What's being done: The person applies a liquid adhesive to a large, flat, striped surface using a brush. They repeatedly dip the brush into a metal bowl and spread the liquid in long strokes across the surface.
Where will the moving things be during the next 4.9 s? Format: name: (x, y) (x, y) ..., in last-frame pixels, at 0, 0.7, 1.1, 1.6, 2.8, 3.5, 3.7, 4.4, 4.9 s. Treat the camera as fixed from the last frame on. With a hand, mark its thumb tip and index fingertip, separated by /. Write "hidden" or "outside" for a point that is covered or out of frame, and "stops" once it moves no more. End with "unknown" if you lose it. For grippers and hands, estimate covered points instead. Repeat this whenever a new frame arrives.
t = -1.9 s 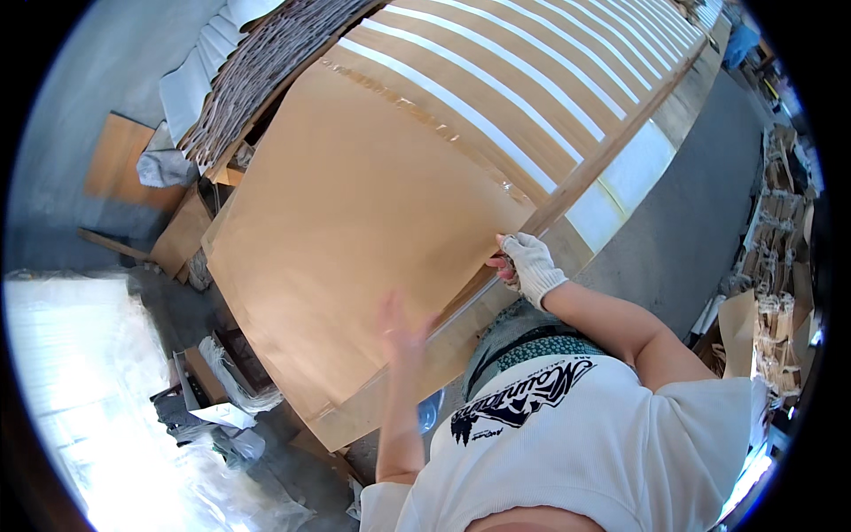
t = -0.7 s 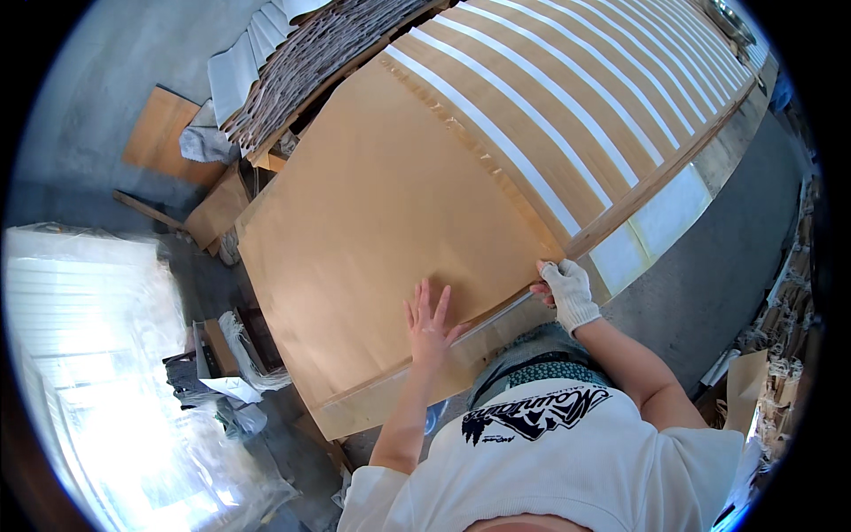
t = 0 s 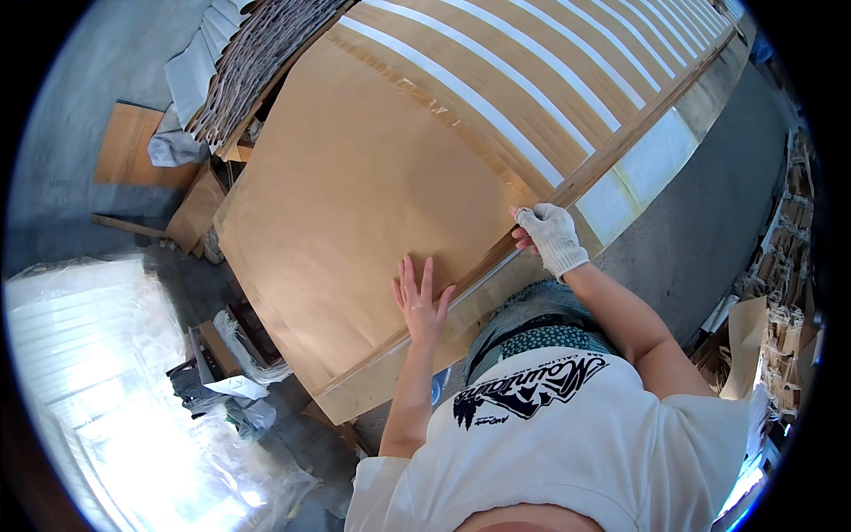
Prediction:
large brown kraft paper sheet: (359, 206) (371, 205) (328, 162) stops
right hand: (517, 211)/(519, 222) (542, 212)/(541, 214) (521, 242)/(509, 234) (521, 247)/(507, 235) (743, 234)/(738, 229) (791, 175)/(787, 176) (788, 166)/(785, 168) (740, 45)/(736, 46) unknown

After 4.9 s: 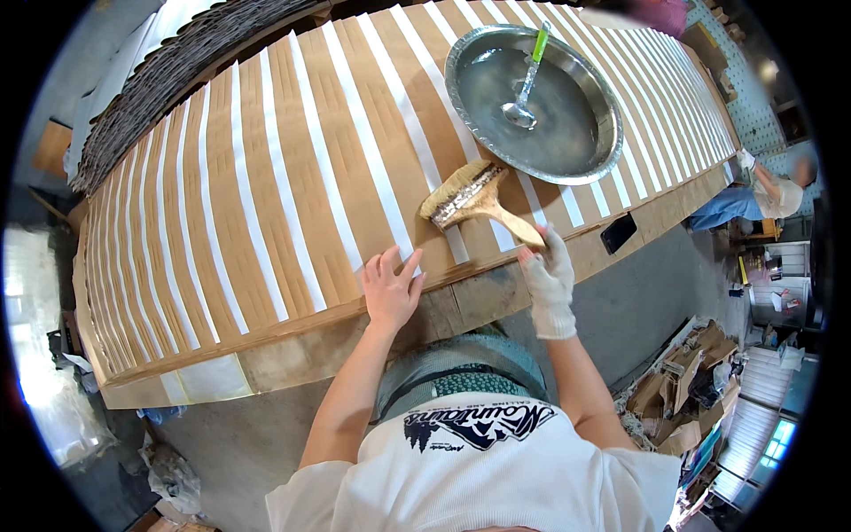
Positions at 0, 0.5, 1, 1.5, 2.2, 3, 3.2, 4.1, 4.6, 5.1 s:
wide wooden-handled brush: (476, 201) (518, 175) (578, 100) (595, 109) (506, 98) (154, 262) (142, 270) (88, 289) (92, 251) (94, 257)
left hand: (420, 277)/(420, 254) (415, 276)/(412, 252) (412, 278)/(410, 255) (409, 302)/(403, 302) (294, 449)/(312, 460) (186, 487)/(195, 488) (163, 466)/(163, 465) (98, 297)/(96, 289) stops
right hand: (523, 251)/(534, 229) (540, 156)/(530, 142) (583, 85)/(583, 82) (614, 90)/(604, 90) (519, 81)/(501, 88) (143, 266)/(140, 272) (129, 276)/(130, 274) (78, 296)/(79, 285) (85, 257)/(88, 243) (83, 263)/(86, 253)

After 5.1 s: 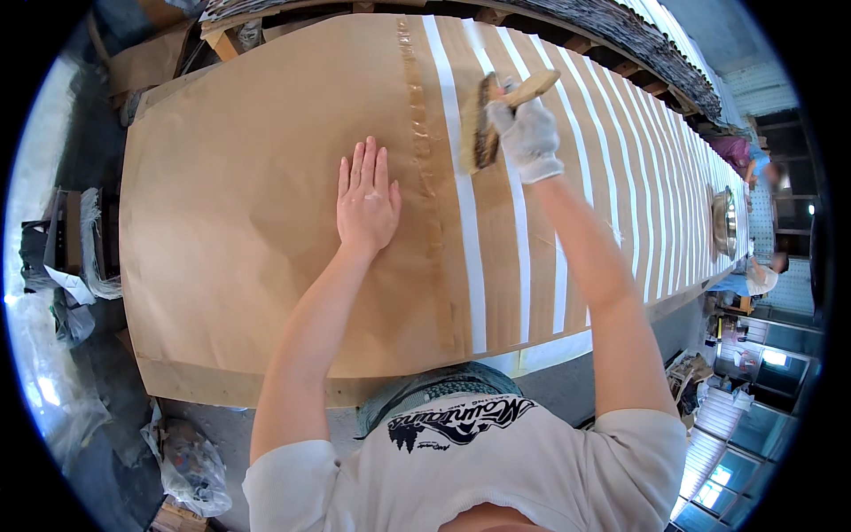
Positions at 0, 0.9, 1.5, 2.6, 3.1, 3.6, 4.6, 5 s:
wide wooden-handled brush: (495, 110) (465, 83) (429, 25) (466, 132) (471, 72) (416, 27) (515, 28) (530, 41)
left hand: (389, 183)/(378, 148) (388, 180)/(379, 150) (385, 192)/(378, 159) (387, 179)/(395, 146) (395, 178)/(395, 143) (394, 184)/(395, 148) (380, 190)/(380, 148) (383, 192)/(377, 147)
right hand: (487, 100)/(503, 94) (469, 96)/(480, 87) (436, 28)/(445, 16) (484, 137)/(471, 135) (469, 75)/(482, 72) (411, 19)/(425, 20) (502, 20)/(510, 25) (525, 30)/(527, 32)

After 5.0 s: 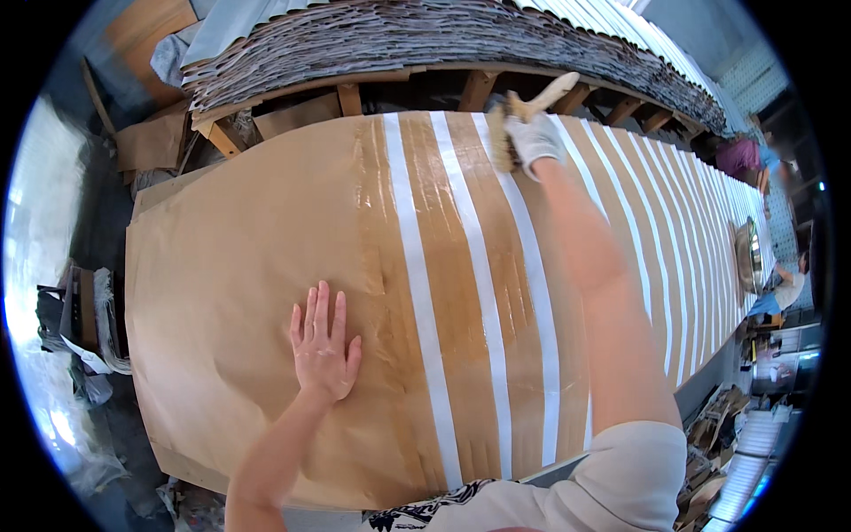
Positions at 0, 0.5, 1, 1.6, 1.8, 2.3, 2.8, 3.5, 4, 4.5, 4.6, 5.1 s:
wide wooden-handled brush: (516, 120) (400, 101) (403, 133) (420, 177) (558, 191) (556, 236) (417, 298) (545, 319) (608, 355) (464, 392) (538, 390) (444, 391)
left hand: (352, 340)/(339, 294) (318, 245)/(319, 228) (337, 196)/(336, 172) (338, 192)/(336, 166) unknown
right hand: (507, 108)/(512, 108) (386, 101)/(409, 92) (401, 131)/(419, 125) (420, 184)/(439, 158) (542, 186)/(555, 174) (546, 243)/(566, 240) (402, 315)/(436, 281) (517, 336)/(550, 306) (591, 362)/(614, 349) (449, 407)/(469, 388) (521, 397)/(539, 381) (459, 401)/(446, 388)

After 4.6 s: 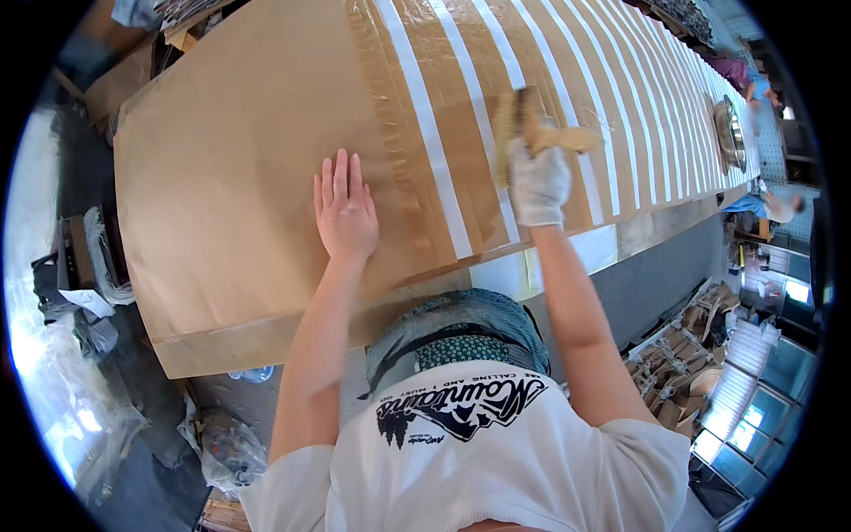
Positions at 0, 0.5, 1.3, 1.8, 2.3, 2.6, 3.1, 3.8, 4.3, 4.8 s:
wide wooden-handled brush: (528, 136) (438, 113) (468, 247) (493, 222) (533, 192) (543, 223) (566, 207) (561, 201) (499, 210) (546, 82)
left hand: (363, 187)/(355, 156) (368, 180)/(357, 149) (381, 179)/(377, 147) (378, 178)/(374, 146) unknown
right hand: (513, 138)/(527, 131) (453, 122)/(440, 110) (477, 243)/(468, 234) (487, 220)/(471, 213) (528, 191)/(514, 183) (548, 213)/(539, 203) (571, 204)/(568, 194) (567, 201)/(560, 194) (506, 219)/(499, 212) (540, 86)/(537, 84)

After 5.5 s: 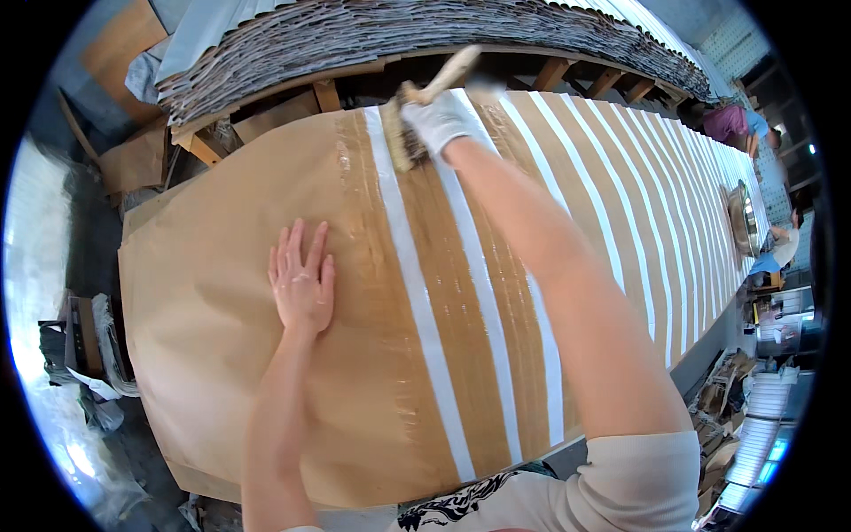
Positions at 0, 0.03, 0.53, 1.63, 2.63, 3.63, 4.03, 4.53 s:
wide wooden-handled brush: (412, 113) (423, 114) (454, 92) (398, 170) (409, 291) (426, 381) (616, 338) (449, 434)
left hand: (329, 258)/(325, 225) (325, 260)/(321, 228) (334, 254)/(327, 221) (336, 249)/(325, 214) (359, 394)/(347, 371) (378, 437)/(363, 416) (376, 434)/(361, 413) (374, 441)/(361, 420)
right hand: (409, 99)/(423, 106) (425, 98)/(435, 105) (447, 89)/(460, 80) (393, 175)/(405, 141) (408, 296)/(418, 252) (432, 400)/(444, 368) (609, 337)/(626, 316) (450, 437)/(462, 416)

